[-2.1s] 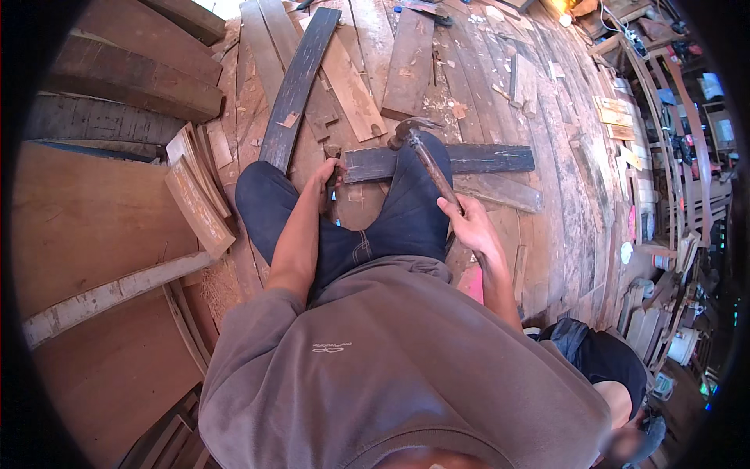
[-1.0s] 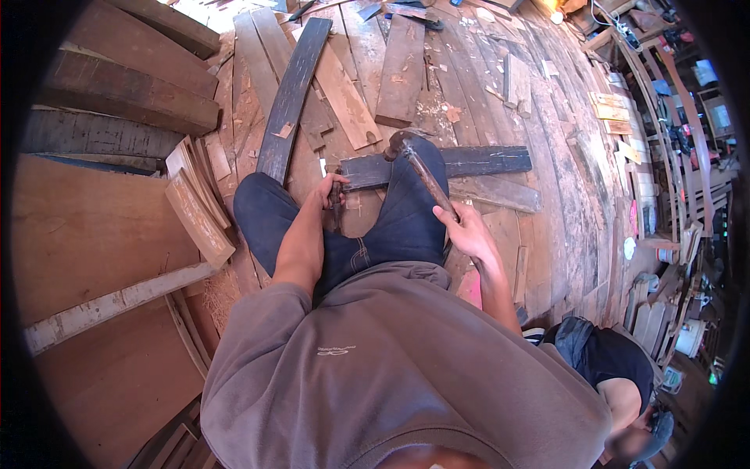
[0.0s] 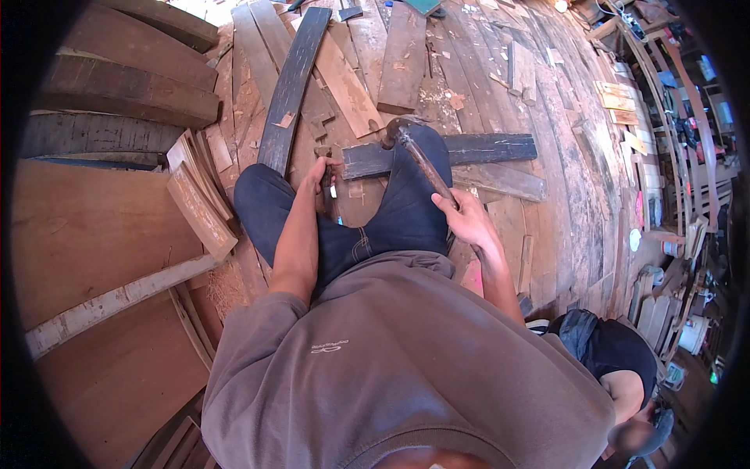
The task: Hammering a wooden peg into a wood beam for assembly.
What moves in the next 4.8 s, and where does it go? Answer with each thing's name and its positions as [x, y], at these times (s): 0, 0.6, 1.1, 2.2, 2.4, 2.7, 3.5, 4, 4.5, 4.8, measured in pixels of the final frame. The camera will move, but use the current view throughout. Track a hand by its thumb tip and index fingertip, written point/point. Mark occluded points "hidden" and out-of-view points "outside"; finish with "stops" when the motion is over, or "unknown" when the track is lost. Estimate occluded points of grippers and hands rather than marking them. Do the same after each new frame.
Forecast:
claw hammer with wooden handle: [422, 161] [414, 160] [408, 160] [408, 156] [407, 156] [398, 151] [380, 160] [400, 138] [431, 86] [393, 167]
chisel with round wooden handle: [326, 188] [329, 184] [325, 152] [324, 158] [331, 161] [340, 159] [342, 156] [348, 154] [349, 149] [356, 154]
left hand: [339, 162]/[339, 168] [342, 163]/[343, 167] [347, 159]/[341, 153] [348, 154]/[342, 154] [352, 159]/[345, 159] [363, 158]/[353, 157] [363, 161]/[360, 150] [365, 161]/[358, 157] [364, 158]/[358, 152] [371, 162]/[366, 147]

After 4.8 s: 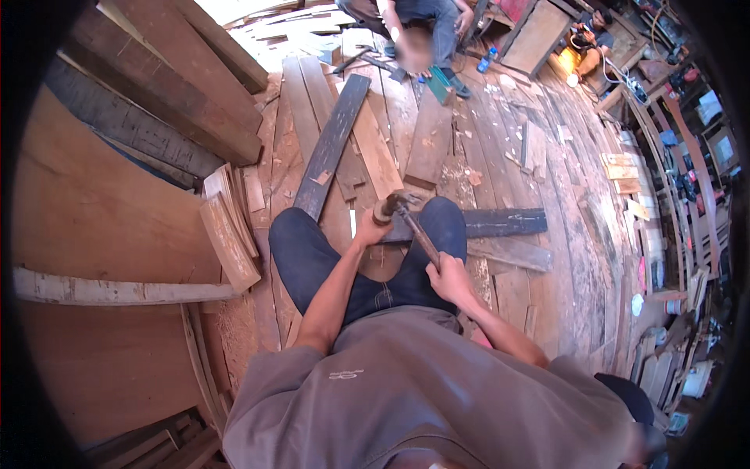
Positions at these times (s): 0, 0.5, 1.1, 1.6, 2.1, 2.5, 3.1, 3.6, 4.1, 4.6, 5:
claw hammer with wooden handle: [416, 229] [460, 199] [436, 213] [430, 216] [428, 215] [428, 217] [425, 216] [422, 217] [409, 222] [408, 216] [404, 209]
chisel with round wooden handle: [381, 216] [342, 192] [360, 206] [360, 208] [350, 211] [353, 217] [357, 218] [364, 221] [364, 220] [367, 215] [365, 213]
left hand: [393, 225]/[390, 211] [362, 200]/[357, 195] [376, 217]/[374, 214] [376, 220]/[374, 210] [369, 221]/[364, 209] [372, 225]/[368, 214] [375, 224]/[370, 215] [379, 229]/[376, 219] [380, 227]/[377, 219] stops
right hand: [431, 262]/[438, 264] [462, 240]/[468, 250] [445, 253]/[456, 264] [440, 254]/[447, 262] [440, 255]/[448, 263] [440, 258]/[450, 264] [439, 256]/[448, 262] [438, 257]/[447, 263] [432, 257]/[439, 261] [430, 254]/[439, 255] [427, 245]/[435, 245]

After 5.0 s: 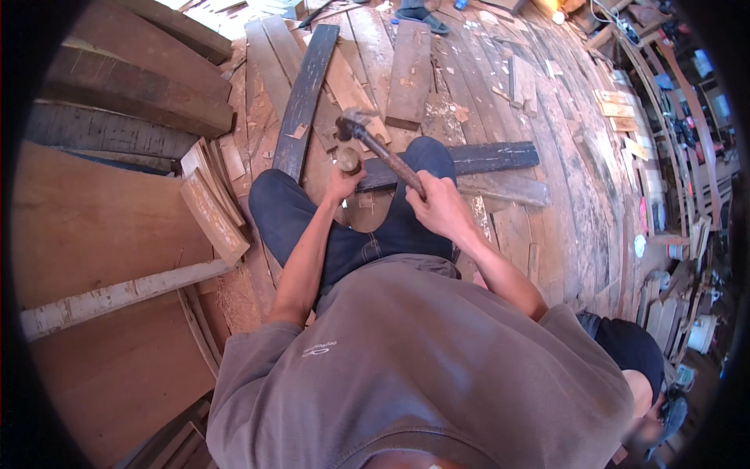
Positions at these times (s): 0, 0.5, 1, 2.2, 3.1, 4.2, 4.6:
claw hammer with wooden handle: [383, 154] [386, 173] [416, 88] [408, 147] [515, 87] [419, 159] [414, 161]
chisel with round wooden handle: [348, 164] [355, 171] [350, 164] [336, 172] [358, 172] [328, 164] [342, 166]
left hand: [366, 171]/[362, 163] [369, 178]/[358, 161] [366, 169]/[362, 161] [359, 176]/[352, 170] [372, 177]/[368, 169] [353, 163]/[346, 163] [362, 169]/[356, 167]
right hand: [413, 190]/[422, 189] [419, 204]/[428, 204] [436, 144]/[442, 145] [430, 185]/[440, 190] [450, 160]/[452, 166] [438, 202]/[449, 207] [434, 205]/[446, 211]

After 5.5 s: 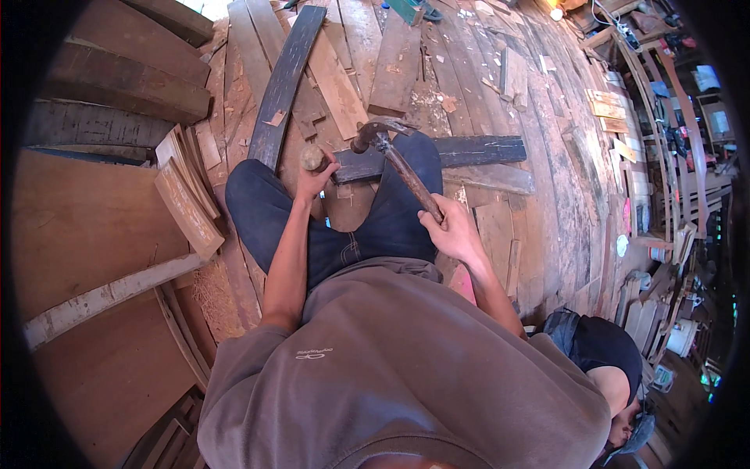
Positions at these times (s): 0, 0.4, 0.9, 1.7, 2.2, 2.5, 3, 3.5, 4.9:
claw hammer with wooden handle: [402, 168] [402, 167] [396, 163] [390, 165] [385, 159] [541, 96] [499, 77] [425, 120] [412, 148]
chisel with round wooden handle: [313, 161] [310, 161] [312, 154] [331, 164] [339, 163] [345, 157] [345, 155] [350, 156] [335, 158]
left hand: [338, 164]/[332, 161] [334, 165]/[328, 160] [337, 158]/[331, 154] [350, 167]/[345, 164] [356, 167]/[349, 162] [357, 165]/[351, 155] [360, 163]/[353, 151] [364, 163]/[357, 150] [352, 162]/[346, 155]
right hand: [424, 214]/[432, 215] [424, 215]/[432, 215] [421, 211]/[429, 212] [416, 207]/[426, 211] [416, 202]/[425, 199] [465, 150]/[467, 162] [484, 143]/[483, 151] [443, 175]/[450, 178] [416, 182]/[423, 196]

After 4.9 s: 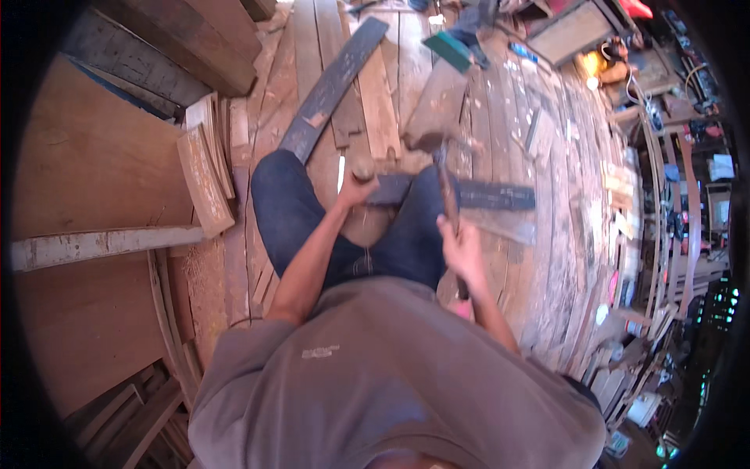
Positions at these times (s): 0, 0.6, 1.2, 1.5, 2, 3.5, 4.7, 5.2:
claw hammer with wooden handle: [446, 188] [472, 177] [463, 191] [457, 190] [450, 193] [452, 202] [446, 202] [443, 200]
chisel with round wooden handle: [363, 175] [339, 165] [329, 163] [343, 170] [348, 178] [363, 242] [352, 148] [358, 158]
left hand: [379, 183]/[374, 174] [360, 175]/[357, 172] [342, 177]/[342, 167] [360, 184]/[359, 178] [365, 191]/[364, 184] [370, 248]/[375, 234] [368, 161]/[367, 152] [373, 171]/[372, 163]
right hand: [443, 219]/[445, 233] [468, 223]/[473, 234] [460, 231]/[462, 241] [456, 229]/[461, 240] [453, 234]/[458, 246] stops

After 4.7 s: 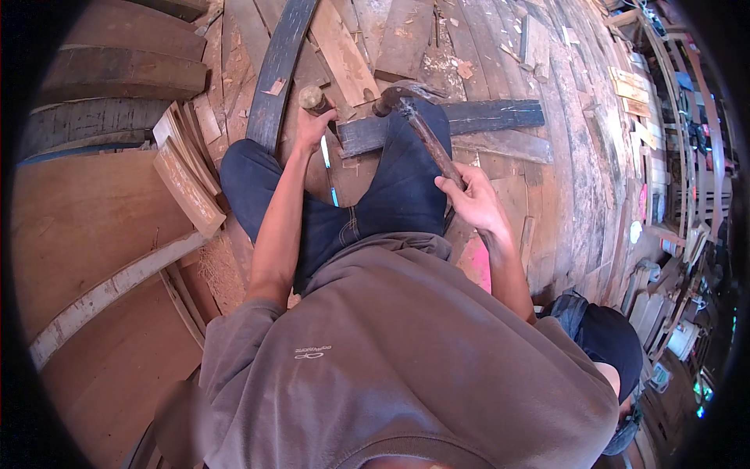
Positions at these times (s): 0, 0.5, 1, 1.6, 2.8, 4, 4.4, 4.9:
claw hammer with wooden handle: [427, 137] [422, 136] [383, 117] [380, 111] [360, 95] [409, 74] [380, 108] outside
chisel with round wooden handle: [316, 106] [326, 113] [334, 117] [348, 110] [338, 108] [323, 121] [339, 123] [348, 114]
left hand: [337, 113]/[333, 104] [346, 122]/[342, 114] [353, 126]/[350, 119] [363, 123]/[357, 111] [356, 116]/[351, 113] [346, 122]/[337, 117] [359, 124]/[352, 120] [364, 119]/[356, 108]
right hand: [441, 180]/[446, 188] [438, 179]/[445, 186] [404, 154]/[417, 165] [392, 138]/[404, 145] [384, 133]/[403, 142] [418, 116]/[431, 138] [398, 148]/[413, 157] outside/[508, 70]

